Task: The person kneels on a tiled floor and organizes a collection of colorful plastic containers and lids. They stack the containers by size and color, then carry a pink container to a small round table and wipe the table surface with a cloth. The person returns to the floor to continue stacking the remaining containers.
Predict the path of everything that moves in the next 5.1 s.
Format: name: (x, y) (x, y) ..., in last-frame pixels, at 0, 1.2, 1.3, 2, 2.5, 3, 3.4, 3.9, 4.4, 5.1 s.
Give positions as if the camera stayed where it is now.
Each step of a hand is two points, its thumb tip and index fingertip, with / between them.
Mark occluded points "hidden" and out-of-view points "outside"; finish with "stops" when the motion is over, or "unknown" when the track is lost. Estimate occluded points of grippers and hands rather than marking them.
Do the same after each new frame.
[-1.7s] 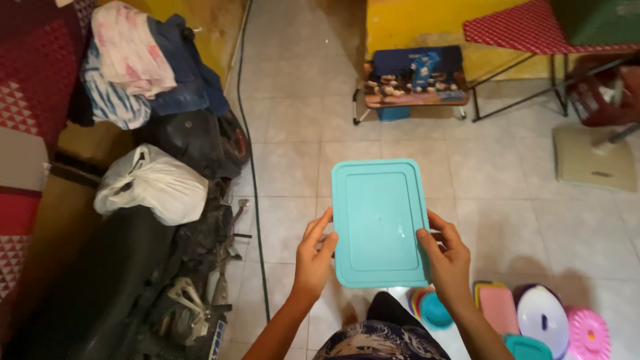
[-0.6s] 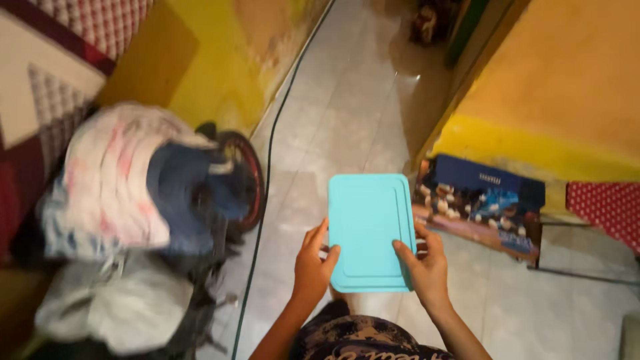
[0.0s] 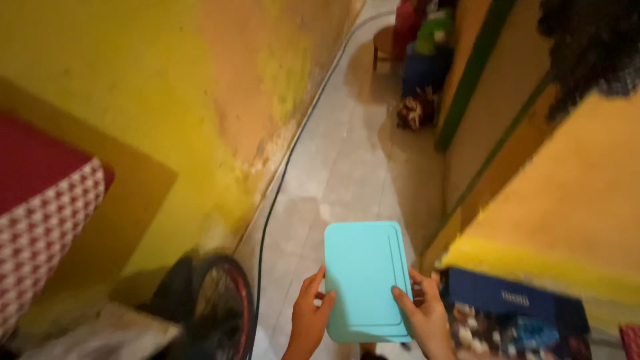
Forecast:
light turquoise rectangular lidded container: (366, 281) outside outside outside outside outside outside outside outside outside
left hand: (333, 296)/(323, 266) (320, 74)/(317, 63) (325, 62)/(322, 51) (336, 18)/(333, 12) outside outside outside outside outside outside
right hand: (395, 292)/(408, 272) (352, 78)/(362, 78) (356, 67)/(365, 67) (360, 21)/(366, 16) (376, 3)/(382, 3) outside outside outside outside outside

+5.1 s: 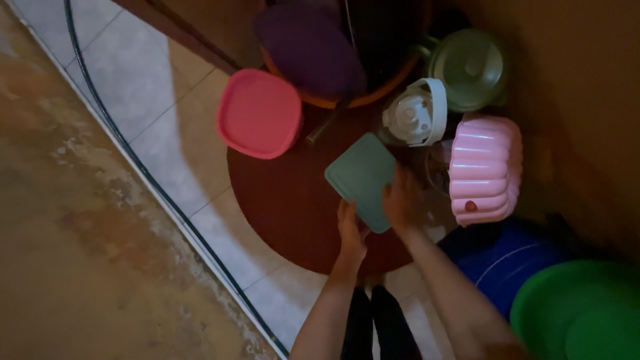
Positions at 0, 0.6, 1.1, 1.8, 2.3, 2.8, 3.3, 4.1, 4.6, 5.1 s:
light turquoise rectangular lidded container: (366, 181) (328, 147) (367, 159) (367, 159) (367, 159) hidden hidden hidden hidden hidden
left hand: (352, 202)/(347, 199) (347, 187)/(340, 175) (377, 214)/(376, 197) (373, 242)/(387, 224) (369, 250)/(388, 232) outside/(476, 353) outside outside outside outside
right hand: (387, 187)/(398, 162) (371, 183)/(383, 164) (377, 217)/(387, 203) (375, 247)/(395, 228) (368, 255)/(395, 238) outside outside outside outside outside

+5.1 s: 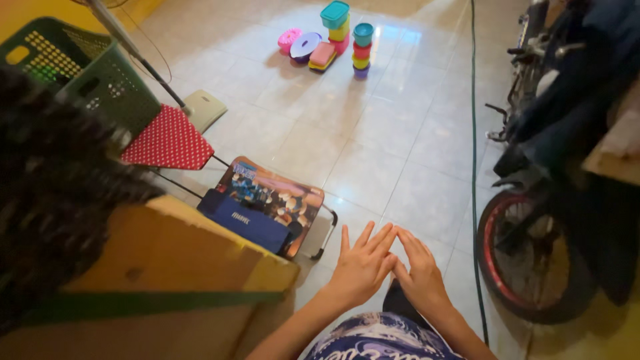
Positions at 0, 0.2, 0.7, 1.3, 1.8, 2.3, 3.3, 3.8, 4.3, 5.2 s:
left hand: (392, 258)/(392, 228) (416, 193)/(413, 166) (420, 85)/(414, 67) outside outside outside outside outside outside (338, 13)/(338, 24)
right hand: (392, 258)/(399, 229) (412, 197)/(417, 171) (417, 95)/(418, 77) (422, 1)/outside outside outside outside outside outside (335, 9)/(327, 9)

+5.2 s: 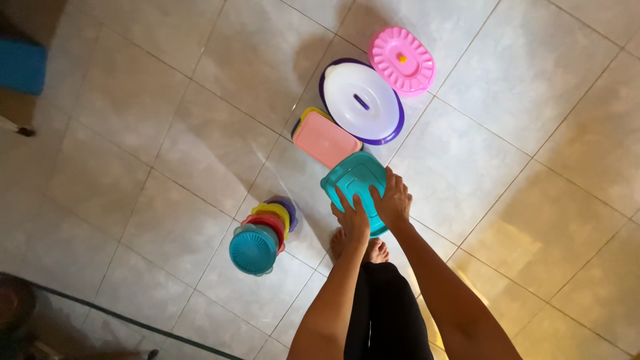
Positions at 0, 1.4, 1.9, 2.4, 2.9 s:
teal lidded container with rounded corners: (360, 190) outside outside outside outside
left hand: (356, 194)/(336, 186) outside outside outside outside
right hand: (370, 188)/(389, 166) outside outside outside outside

